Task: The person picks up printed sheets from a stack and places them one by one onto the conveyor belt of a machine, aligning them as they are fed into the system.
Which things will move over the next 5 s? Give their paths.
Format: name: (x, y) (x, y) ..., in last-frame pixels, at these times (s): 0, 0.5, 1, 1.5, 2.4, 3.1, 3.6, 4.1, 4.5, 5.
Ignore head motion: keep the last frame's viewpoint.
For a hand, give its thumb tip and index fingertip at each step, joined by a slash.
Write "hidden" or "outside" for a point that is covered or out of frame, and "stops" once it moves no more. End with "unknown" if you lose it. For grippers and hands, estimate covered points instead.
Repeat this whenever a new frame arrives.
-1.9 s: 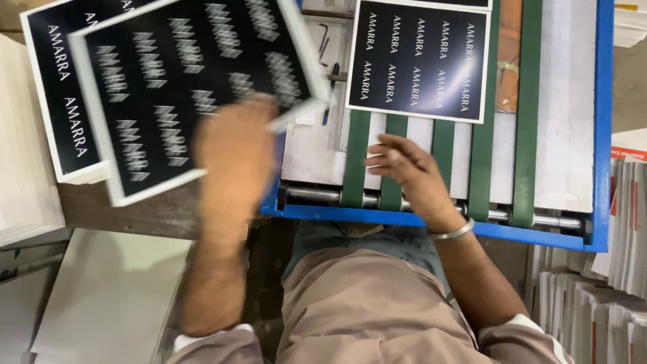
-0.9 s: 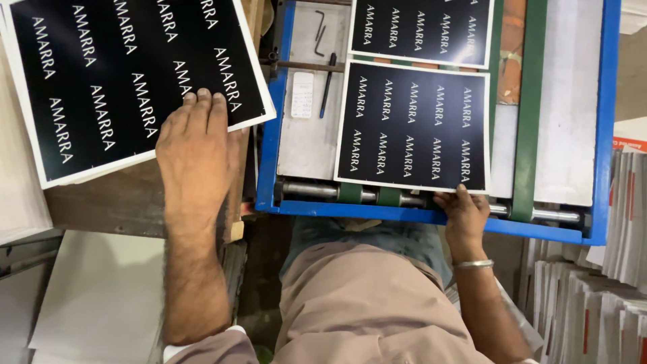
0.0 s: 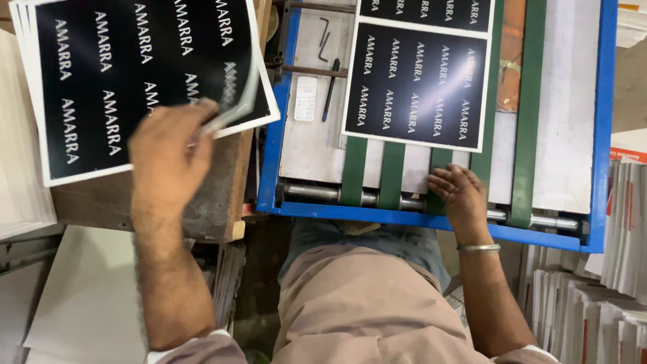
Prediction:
black AMARRA printed sheet: (145, 79) (280, 91) (437, 107) (415, 144) (418, 97) (441, 4) stops
black AMARRA printed sheet: hidden (97, 84) (97, 84) (149, 77) (151, 80) (281, 110) (433, 99) (423, 140) (427, 112) (413, 7)
black AMARRA printed sheet: hidden hidden hidden hidden hidden (133, 64) (133, 64) (151, 60) (155, 69) (146, 73)
left hand: (213, 126)/(210, 99) (361, 181)/(357, 139) (233, 125)/(231, 100) (233, 134)/(230, 108) (230, 139)/(228, 112) (339, 174)/(341, 136) (233, 130)/(228, 95) (233, 125)/(222, 94) (223, 126)/(224, 104) (218, 128)/(221, 105)
right hand: (456, 165)/(447, 162) (392, 147)/(383, 148) (480, 164)/(476, 165) (457, 205)/(453, 205) (454, 156)/(442, 157) (364, 170)/(351, 160) (476, 154)/(474, 155) (459, 197)/(456, 197) (460, 167)/(457, 165) (468, 160)/(455, 161)

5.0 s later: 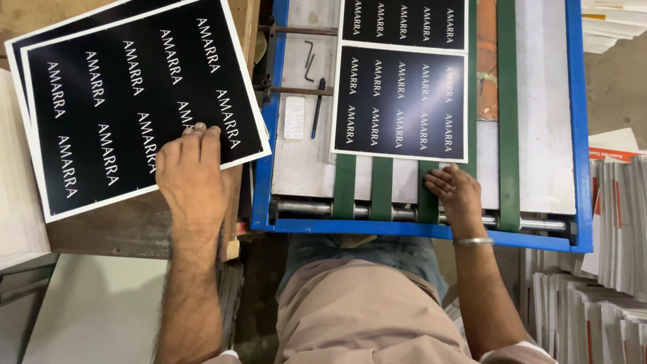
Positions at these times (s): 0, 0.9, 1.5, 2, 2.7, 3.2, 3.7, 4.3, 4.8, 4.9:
black AMARRA printed sheet: (142, 105) (365, 112) (408, 148) (404, 122) (399, 32) stops
black AMARRA printed sheet: hidden (134, 103) (143, 104) (144, 104) (121, 120) (223, 128) (407, 106) (402, 137) (404, 109) (402, 105)
black AMARRA printed sheet: hidden hidden hidden hidden hidden (81, 137) (81, 137) (139, 101) stops
left hand: (211, 149)/(214, 127) (264, 156)/(240, 119) (228, 143)/(228, 126) (226, 140)/(225, 127) (225, 154)/(208, 123) (318, 171)/(314, 140) (241, 142)/(214, 109) (229, 141)/(216, 119) (226, 147)/(219, 126) (229, 156)/(220, 129)
right hand: (455, 166)/(444, 167) (439, 161)/(435, 160) (451, 205)/(447, 204) (444, 172)/(438, 172) (436, 180)/(427, 177) (360, 167)/(347, 158) (462, 158)/(460, 156) (450, 188)/(445, 189) (443, 160)/(435, 161) (447, 159)/(436, 161)

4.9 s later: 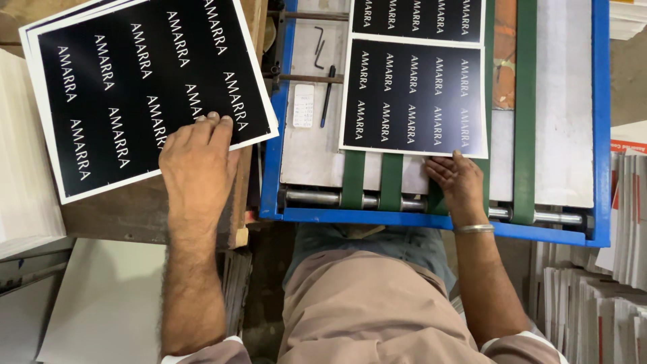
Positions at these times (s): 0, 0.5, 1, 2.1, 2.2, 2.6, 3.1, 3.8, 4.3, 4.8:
black AMARRA printed sheet: (414, 96) (427, 9) (427, 9) (427, 9) (427, 9) (427, 9) (427, 9) (427, 9) hidden hidden
black AMARRA printed sheet: (150, 89) (168, 92) (354, 90) (411, 117) (408, 114) (432, 17) stops
black AMARRA printed sheet: hidden (47, 105) (47, 105) (148, 92) (149, 95) (156, 88) (153, 90) (433, 109) (430, 145) (426, 115)
black AMARRA printed sheet: hidden hidden hidden hidden hidden outside outside outside (160, 83) (159, 86)
left hand: (236, 147)/(226, 119) (240, 132)/(239, 113) (291, 161)/(272, 126) (226, 129)/(223, 112) (224, 127)/(222, 112) (219, 137)/(222, 117) (227, 142)/(224, 106) (242, 132)/(220, 100) (232, 135)/(227, 111) (232, 135)/(226, 114)
right hand: (459, 153)/(447, 155) (415, 163)/(404, 155) (438, 144)/(433, 141) (456, 167)/(453, 165) (454, 162)/(450, 161) (459, 175)/(450, 174) (387, 174)/(378, 162) (469, 160)/(467, 164) (460, 198)/(455, 196) (453, 161)/(445, 163)

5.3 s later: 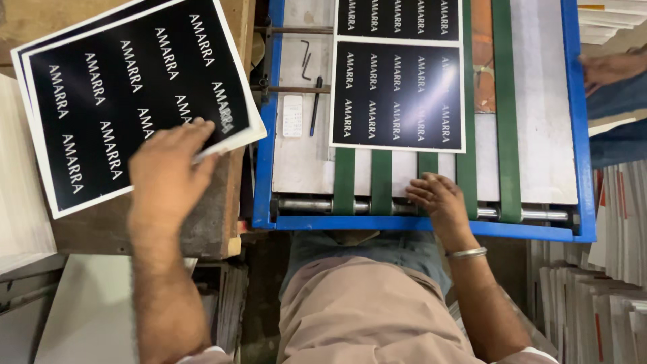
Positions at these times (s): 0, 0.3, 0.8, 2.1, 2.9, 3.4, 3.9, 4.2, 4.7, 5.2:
black AMARRA printed sheet: (139, 101) (221, 117) (387, 99) (393, 113) (372, 43) stops
black AMARRA printed sheet: hidden (70, 119) (70, 119) (137, 104) (292, 106) (407, 138) (400, 146) (398, 130) (394, 108) (392, 87)
black AMARRA printed sheet: hidden hidden hidden hidden (95, 111) (127, 97) (135, 99) (134, 100) stops
left hand: (212, 150)/(208, 123) (295, 166)/(293, 141) (239, 144)/(214, 108) (217, 143)/(212, 120) (316, 173)/(299, 133) (227, 139)/(218, 116) (231, 141)/(224, 118) (231, 140)/(222, 118) stops
right hand: (430, 174)/(422, 172) (362, 184)/(351, 171) (443, 151)/(440, 152) (449, 171)/(440, 174) (405, 151)/(399, 147) (463, 186)/(463, 182) (455, 195)/(452, 196) (450, 179)/(445, 179) (451, 162)/(440, 165) (426, 175)/(417, 173)

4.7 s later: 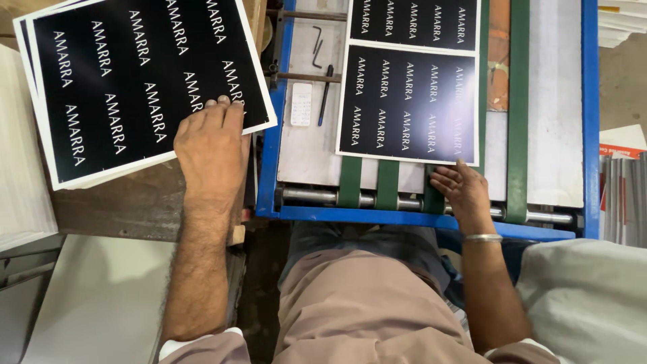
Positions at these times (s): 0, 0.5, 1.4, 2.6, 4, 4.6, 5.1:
black AMARRA printed sheet: (408, 103) (408, 82) (408, 82) (408, 82) hidden hidden hidden
black AMARRA printed sheet: (150, 79) (149, 79) (319, 101) (410, 97) (416, 38) stops
black AMARRA printed sheet: hidden hidden (116, 89) (149, 80) (291, 97) (407, 123) (410, 98)
black AMARRA printed sheet: hidden hidden hidden hidden (101, 90) (149, 77) (147, 81)
left hand: (246, 127)/(237, 103) (243, 127)/(235, 105) (312, 172)/(295, 130) (228, 127)/(218, 105) (350, 185)/(340, 145) (234, 131)/(226, 103) (232, 125)/(226, 106)
right hand: (462, 161)/(451, 164) (437, 173)/(427, 170) (429, 147)/(422, 150) (456, 147)/(450, 147) (395, 147)/(387, 148) (456, 178)/(454, 182) (449, 150)/(443, 150)

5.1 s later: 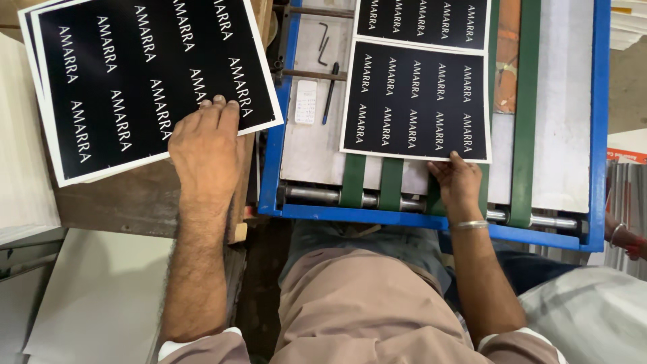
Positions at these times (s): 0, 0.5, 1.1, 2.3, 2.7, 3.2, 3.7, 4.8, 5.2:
black AMARRA printed sheet: (418, 100) (418, 15) (418, 15) (418, 15) (418, 15) (418, 15) hidden hidden hidden
black AMARRA printed sheet: (154, 77) (144, 74) (315, 86) (412, 114) (398, 81) stops
black AMARRA printed sheet: hidden hidden (121, 80) (153, 79) (149, 76) (148, 93) (263, 88) (410, 114) (412, 95)
black AMARRA printed sheet: hidden hidden hidden hidden hidden hidden (96, 94) (150, 98) (152, 103)
left hand: (237, 123)/(231, 103) (231, 126)/(226, 97) (333, 173)/(320, 131) (238, 130)/(231, 106) (239, 137)/(230, 103) (249, 138)/(236, 114) (338, 170)/(337, 137) (243, 130)/(233, 105) (241, 128)/(233, 107)
right hand: (454, 152)/(448, 152) (442, 160)/(432, 158) (418, 148)/(410, 148) (455, 166)/(448, 165) (446, 173)/(436, 170) (394, 161)/(382, 156) (366, 153)/(352, 148) (460, 167)/(456, 164) (457, 155)/(447, 154)

